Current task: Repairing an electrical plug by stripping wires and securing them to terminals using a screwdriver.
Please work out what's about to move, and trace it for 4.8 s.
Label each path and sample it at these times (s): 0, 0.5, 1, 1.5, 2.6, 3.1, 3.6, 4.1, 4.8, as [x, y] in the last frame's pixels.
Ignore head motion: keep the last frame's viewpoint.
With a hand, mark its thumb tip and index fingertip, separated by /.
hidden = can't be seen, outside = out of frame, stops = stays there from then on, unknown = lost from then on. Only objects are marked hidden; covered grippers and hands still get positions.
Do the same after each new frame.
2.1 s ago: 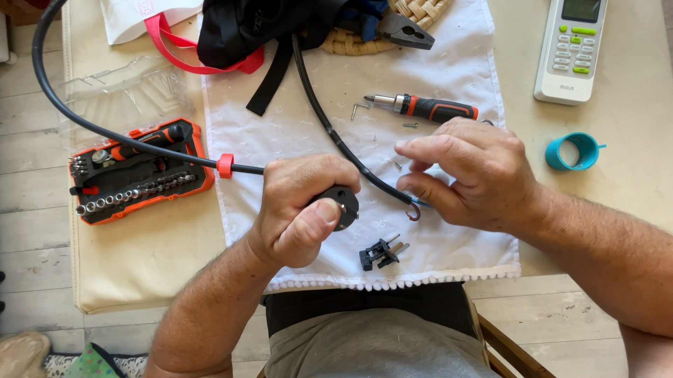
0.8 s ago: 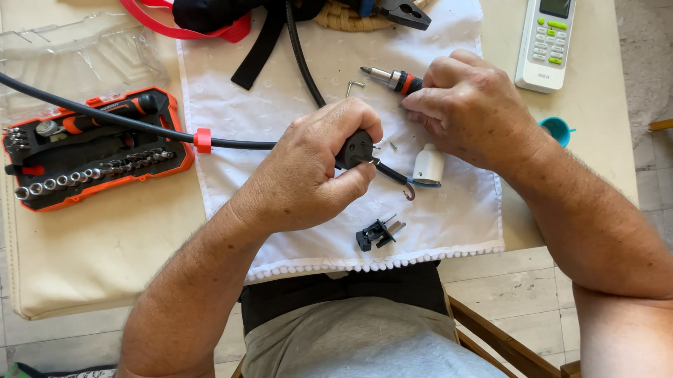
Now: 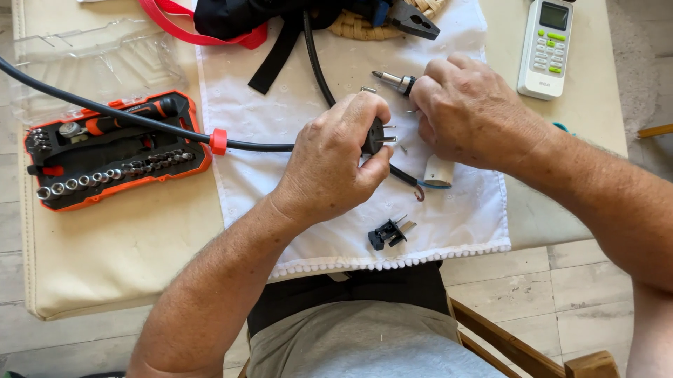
black plug housing: [372, 136] [368, 134] [368, 135] [369, 136] [362, 130] stops
black and orange screwdriver: [404, 84] [404, 84] [404, 84] [404, 84] [404, 84] [404, 84] [404, 84] [451, 93] [437, 116]
round pronged plug insert with wires: [383, 138] [377, 134] [377, 135] [378, 136] [372, 129] [374, 124] [376, 119] [375, 123] [376, 125]
black power cable with red clip: [131, 118] [133, 117] [134, 122] [129, 122] [118, 114] [68, 102] [70, 103] [90, 110] [96, 110]
small metal screw: [409, 111] hidden hidden hidden [368, 122] hidden hidden hidden hidden
left hand: [384, 150]/[381, 124] [378, 148]/[374, 124] [377, 149]/[373, 127] [378, 148]/[373, 128] [383, 133]/[371, 112] [384, 135]/[377, 118] [384, 134]/[373, 111] [383, 136]/[375, 116] [381, 138]/[376, 117]
right hand: [425, 109]/[435, 107] [425, 106]/[418, 109] [411, 115]/[428, 119] [420, 115]/[432, 119] [383, 121]/[372, 117] [385, 126]/[380, 132] [429, 111]/[437, 71] [466, 98]/[474, 73] [452, 125]/[455, 100]

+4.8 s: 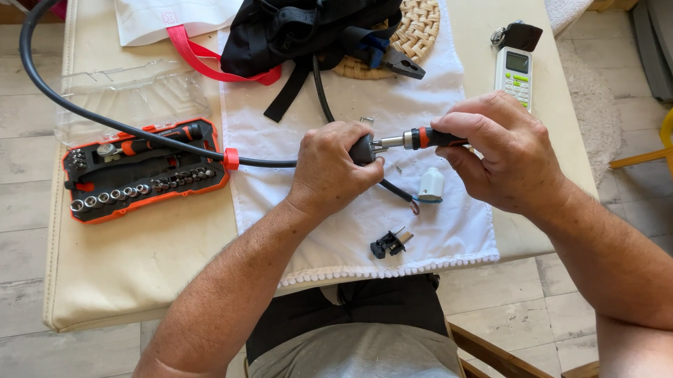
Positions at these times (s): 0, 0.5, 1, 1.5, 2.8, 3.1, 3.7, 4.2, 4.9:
black plug housing: [362, 150] [362, 152] [361, 154] [362, 155] [362, 157] [361, 157] [359, 154] [345, 138] [348, 140]
black and orange screwdriver: [425, 138] [421, 140] [425, 140] [428, 140] [430, 139] [428, 141] [428, 138] [418, 116] [431, 123]
round pronged plug insert with wires: [373, 148] [372, 150] [371, 152] [372, 153] [373, 155] [372, 155] [368, 152] [354, 135] [359, 139]
black power cable with red clip: [137, 132] [138, 134] [141, 136] [143, 137] [145, 138] [146, 138] [147, 138] [144, 135] [171, 127]
left hand: [378, 159]/[373, 141] [377, 161]/[370, 147] [377, 162]/[372, 145] [375, 162]/[371, 146] [376, 166]/[372, 148] [376, 165]/[372, 146] [375, 161]/[371, 142] [359, 145]/[357, 128] [367, 150]/[367, 129]
right hand: [438, 144]/[439, 124] [436, 147]/[434, 123] [456, 142]/[454, 123] [454, 138]/[456, 118] [466, 147]/[457, 113] [456, 130]/[452, 115] [448, 138]/[453, 108] [438, 127]/[440, 86] [455, 112]/[449, 102]

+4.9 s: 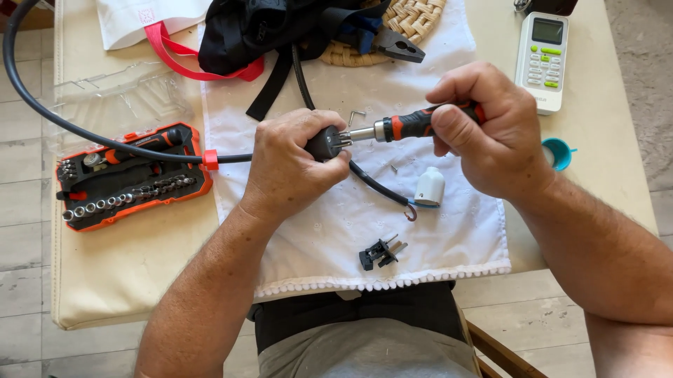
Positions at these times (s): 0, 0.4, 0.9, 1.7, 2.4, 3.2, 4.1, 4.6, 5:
black plug housing: [323, 144] [318, 149] [309, 139] [313, 130] [321, 138] [355, 167] [358, 171] [356, 171] [344, 164]
black and orange screwdriver: [410, 125] [436, 95] [434, 89] [445, 76] [418, 106] stops
round pronged plug insert with wires: [334, 142] [327, 149] [317, 138] [326, 127] [335, 135] [367, 164] [371, 167] [391, 147] [386, 151]
black power cable with red clip: [116, 145] [124, 141] [125, 143] [146, 147] [135, 147] [151, 161] [154, 163] [159, 162] [164, 156]
small metal screw: [329, 140] [319, 146] [307, 133] [316, 121] [327, 127] hidden hidden hidden hidden
left hand: [345, 154]/[343, 130] [339, 165]/[349, 142] [334, 155]/[338, 127] [351, 152]/[335, 107] [355, 157]/[339, 115] [369, 183]/[360, 157] [371, 183]/[355, 166] [378, 182]/[365, 153] [374, 181]/[362, 145]
right hand: [439, 110]/[436, 97] [472, 69]/[466, 71] [456, 64]/[457, 67] [468, 55]/[469, 53] [429, 108]/[437, 97] [367, 158]/[376, 159] [372, 159]/[381, 163] [400, 138]/[409, 139] [398, 150]/[406, 146]

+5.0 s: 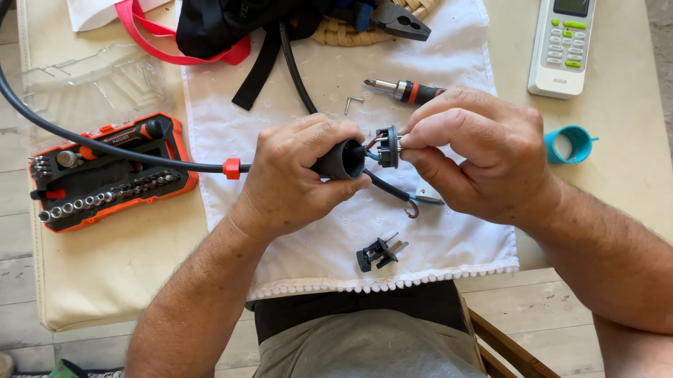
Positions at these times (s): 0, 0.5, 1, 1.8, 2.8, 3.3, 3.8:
round pronged plug insert with wires: [387, 147] [389, 160] [390, 155] [389, 156] [376, 166] stops
black power cable with red clip: [135, 156] [145, 147] [135, 151] [133, 150] [134, 151] [139, 150] [140, 150]
left hand: [374, 178]/[360, 139] [386, 190]/[367, 145] [342, 184]/[370, 134] [363, 187]/[368, 134] [368, 189]/[371, 137] stops
right hand: [400, 147]/[410, 142] [401, 178]/[404, 156] [396, 169]/[409, 145] [402, 172]/[405, 143] [389, 176]/[390, 157] stops

